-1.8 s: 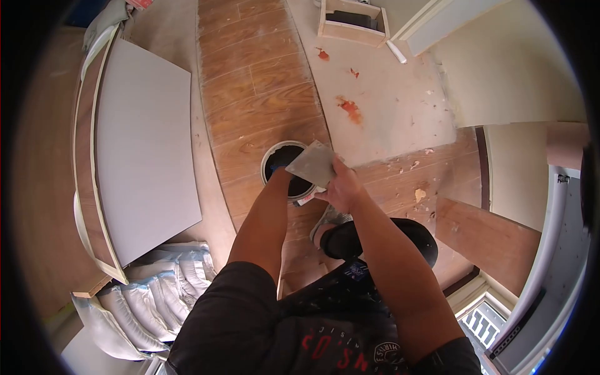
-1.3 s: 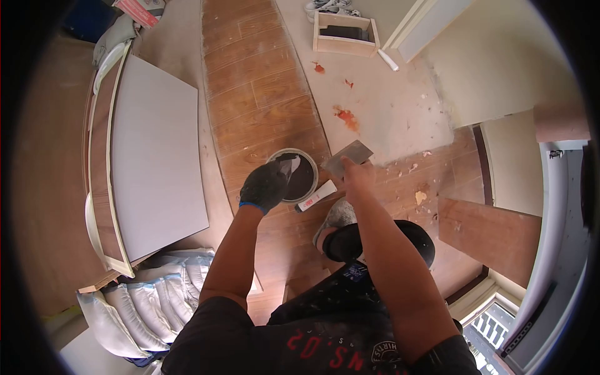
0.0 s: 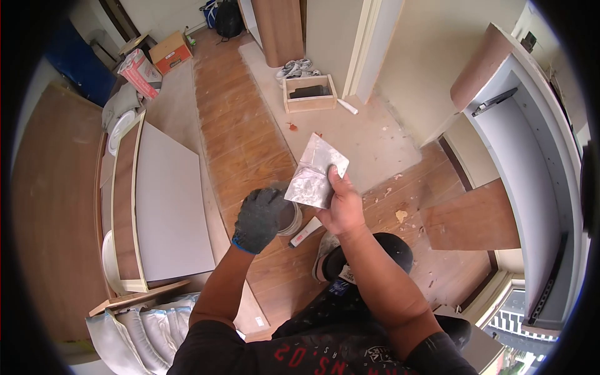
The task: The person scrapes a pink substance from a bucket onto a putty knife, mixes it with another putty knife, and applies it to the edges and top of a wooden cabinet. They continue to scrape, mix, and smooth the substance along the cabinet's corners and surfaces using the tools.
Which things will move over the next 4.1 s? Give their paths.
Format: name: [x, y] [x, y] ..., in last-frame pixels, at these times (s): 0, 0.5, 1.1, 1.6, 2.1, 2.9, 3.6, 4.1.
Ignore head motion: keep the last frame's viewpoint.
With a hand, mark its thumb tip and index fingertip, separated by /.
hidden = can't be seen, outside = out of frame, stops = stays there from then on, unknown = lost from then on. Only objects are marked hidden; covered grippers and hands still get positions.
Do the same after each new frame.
metal putty knife: [316, 172] [342, 166] [386, 179] [388, 176] [417, 210] [511, 312] [504, 309] [497, 304]
metal putty knife: hidden [303, 188] hidden hidden [399, 186] [506, 306] [498, 305] [500, 301]
left hand: [272, 210]/[285, 190] [299, 202]/[303, 183] [307, 165]/[307, 162] [319, 166]/[319, 163] [386, 196]/[394, 181] [484, 317]/[503, 309] [483, 318]/[495, 309] [484, 306]/[498, 308]
right hand: [332, 166]/[322, 160] [360, 162]/[351, 154] [393, 179]/[395, 174] [404, 173]/[396, 171] [435, 208]/[425, 197] [511, 320]/[513, 305] [506, 317]/[503, 304] [506, 307]/[505, 293]

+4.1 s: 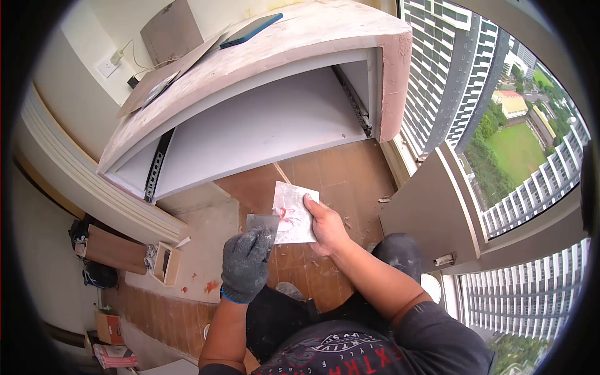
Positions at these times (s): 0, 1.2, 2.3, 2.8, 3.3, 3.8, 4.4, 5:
metal putty knife: [294, 213] [300, 204] [287, 224] [289, 217] [296, 209] stops
metal putty knife: [262, 228] [262, 220] [229, 225] [257, 260] [255, 234] [270, 227] [267, 227] [265, 228]
left hand: [257, 252]/[267, 233] [257, 239]/[253, 223] [215, 216]/[224, 200] [249, 245]/[242, 241] [259, 249]/[255, 236] [274, 245]/[271, 229] [273, 242]/[269, 226] [263, 247]/[264, 232]
right hand: [307, 196]/[289, 198] [317, 191]/[302, 196] [294, 208]/[285, 214] [298, 201]/[283, 204] [307, 201]/[300, 203] [305, 208]/[295, 204] [300, 208]/[290, 208] [306, 198]/[292, 199]

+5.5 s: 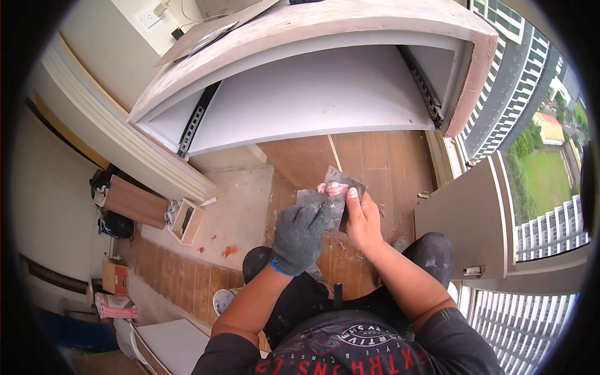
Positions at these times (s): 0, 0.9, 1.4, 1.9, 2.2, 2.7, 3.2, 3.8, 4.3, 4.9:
metal putty knife: [343, 189] [338, 192] [344, 191] [347, 188] [347, 190] [345, 193] [361, 191] [370, 187] [388, 192] [427, 184]
metal putty knife: [320, 207] [285, 203] [324, 200] [330, 196] [330, 195] [318, 190] [330, 187] [347, 195] [367, 200] [365, 193]
left hand: [317, 227]/[326, 205] [279, 205]/[273, 196] [319, 219]/[319, 206] [325, 215]/[324, 200] [330, 216]/[330, 200] [313, 208]/[317, 197] [326, 209]/[333, 194] [340, 219]/[344, 201] [361, 218]/[367, 200] [345, 211]/[370, 195]
right hand: [352, 189]/[332, 187] [351, 181]/[340, 179] [353, 188]/[344, 183] [357, 188]/[345, 186] [358, 187]/[346, 189] [363, 181]/[347, 184] [379, 179]/[359, 177] [379, 188]/[367, 184] [406, 175]/[387, 174] [450, 172]/[429, 162]

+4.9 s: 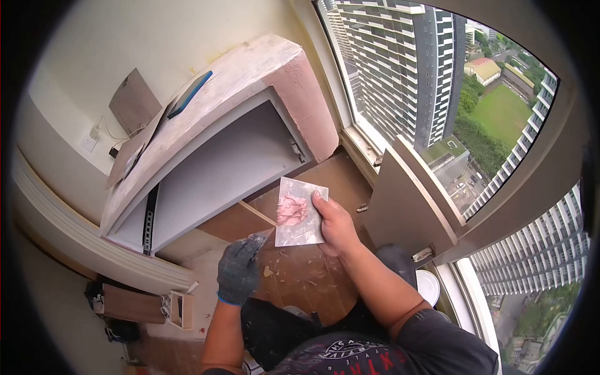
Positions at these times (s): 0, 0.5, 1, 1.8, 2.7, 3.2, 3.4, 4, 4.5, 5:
metal putty knife: [301, 213] [305, 222] [311, 202] [303, 213] [285, 238] [283, 239] [290, 225] [298, 216] [295, 217] [299, 213]
metal putty knife: [259, 240] [255, 220] [291, 217] [278, 223] [233, 237] [251, 268] [236, 243] [278, 230] [262, 228] [244, 241]
left hand: [252, 258]/[260, 241] [250, 246]/[268, 233] [284, 242]/[290, 218] [273, 240]/[275, 219] [227, 229]/[229, 217] [247, 253]/[242, 250] [233, 248]/[232, 242] [282, 257]/[279, 241] [260, 247]/[255, 232] [244, 258]/[241, 242]
right hand: [316, 193]/[297, 194] [311, 198]/[295, 203] [328, 197]/[308, 197] [315, 198]/[300, 201] [290, 223]/[280, 229] [290, 225]/[276, 229] [302, 212]/[291, 213] [310, 215]/[296, 211] [310, 207]/[296, 207] [314, 201]/[298, 201]

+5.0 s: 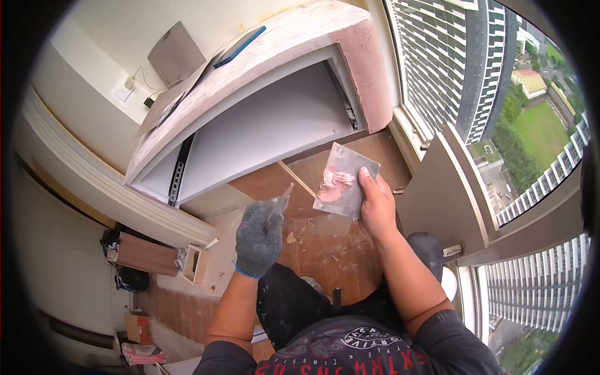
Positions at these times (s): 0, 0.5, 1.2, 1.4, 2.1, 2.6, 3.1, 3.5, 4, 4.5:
metal putty knife: [346, 181] [286, 227] [311, 230] [289, 244] [367, 145] [378, 47] [360, 54] [373, 45] [385, 43] [362, 39]
metal putty knife: [282, 202] [276, 238] [261, 231] [272, 241] [275, 231] [289, 232] [295, 233] [291, 233] [293, 232] [301, 231]
left hand: [278, 220]/[278, 202] [286, 235]/[286, 222] [247, 232]/[261, 215] [259, 239]/[270, 227] [264, 229]/[279, 215] [284, 234]/[293, 223] [300, 237]/[302, 220] [300, 241]/[298, 222] [301, 241]/[301, 224] [304, 237]/[302, 224]
right hand: [364, 171]/[346, 168] [310, 244]/[287, 226] [328, 238]/[313, 224] [313, 256]/[284, 255] [373, 151]/[371, 136] [379, 55]/[377, 44] [358, 72]/[362, 52] [370, 56]/[373, 41] [385, 55]/[386, 39] [357, 56]/[358, 38]

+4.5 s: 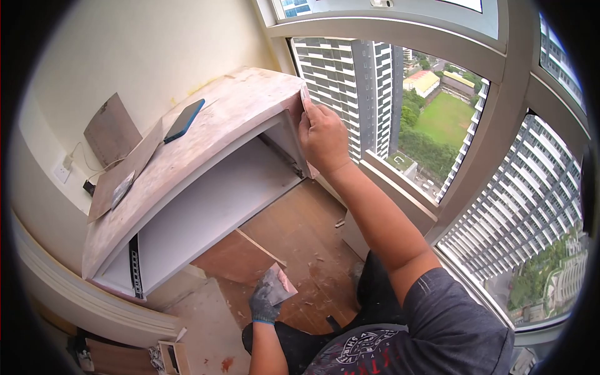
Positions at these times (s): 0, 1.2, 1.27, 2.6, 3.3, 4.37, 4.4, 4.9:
metal putty knife: [307, 103] [301, 123] [298, 126] [333, 108] [296, 117] [304, 113] [300, 116] [326, 130]
right hand: [305, 117]/[303, 103] [299, 144]/[303, 121] [300, 146]/[303, 123] [332, 118]/[330, 112] [298, 136]/[299, 115] [302, 132]/[306, 112] [299, 135]/[303, 114] [325, 136]/[329, 117]

